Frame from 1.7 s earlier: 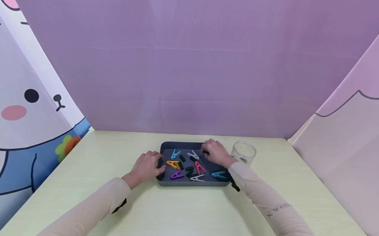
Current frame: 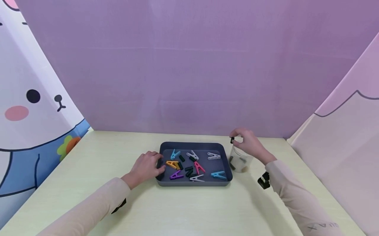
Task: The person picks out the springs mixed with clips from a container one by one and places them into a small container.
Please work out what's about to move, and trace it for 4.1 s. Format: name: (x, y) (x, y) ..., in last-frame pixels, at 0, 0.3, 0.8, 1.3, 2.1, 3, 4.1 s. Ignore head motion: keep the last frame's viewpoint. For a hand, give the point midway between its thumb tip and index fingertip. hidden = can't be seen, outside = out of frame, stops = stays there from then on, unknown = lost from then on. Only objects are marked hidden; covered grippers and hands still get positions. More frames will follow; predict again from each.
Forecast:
dark green coil spring: (232, 140) (238, 140) (241, 147) (241, 150) (243, 166) stops
right hand: (231, 140) (237, 139) (240, 146) (241, 149) (240, 149) (227, 146) (203, 167)

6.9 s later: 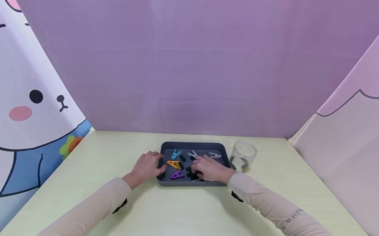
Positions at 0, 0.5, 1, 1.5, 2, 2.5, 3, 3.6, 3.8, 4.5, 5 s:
dark green coil spring: (194, 176) (198, 169) (208, 162) (221, 152) (234, 145) (241, 145) (242, 149) (243, 152) (239, 167) stops
right hand: (195, 175) (198, 170) (208, 163) (221, 154) (235, 147) (242, 147) (243, 150) (242, 151) (242, 151) (241, 149) (235, 146)

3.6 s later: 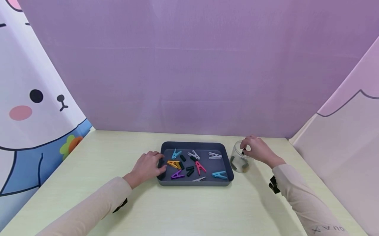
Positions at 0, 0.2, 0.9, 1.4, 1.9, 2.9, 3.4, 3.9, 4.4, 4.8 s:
dark green coil spring: (243, 152) (240, 167) stops
right hand: (242, 151) (242, 150) (241, 148) (235, 146) (223, 152) (202, 169) (194, 171) (192, 173) stops

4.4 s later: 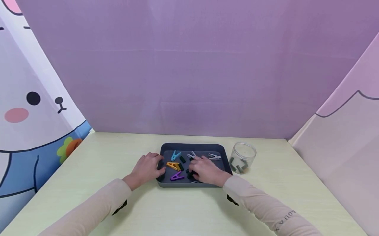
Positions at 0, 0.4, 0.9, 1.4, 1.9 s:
dark green coil spring: (189, 171) (189, 172) (192, 174) (197, 172) (205, 162)
right hand: (191, 175) (191, 175) (194, 175) (197, 173) (204, 164)

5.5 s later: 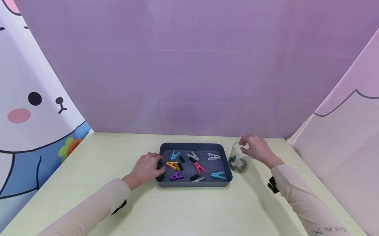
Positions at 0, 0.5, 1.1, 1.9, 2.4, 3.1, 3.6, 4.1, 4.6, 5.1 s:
dark green coil spring: (194, 177) (194, 177) (194, 177) (194, 177) (194, 177) (194, 177) (195, 177) (195, 176) (198, 170) (208, 161)
right hand: (240, 147) (232, 146) (214, 156) (200, 171) (195, 175) (194, 177) (195, 177) (195, 176) (198, 171) (208, 163)

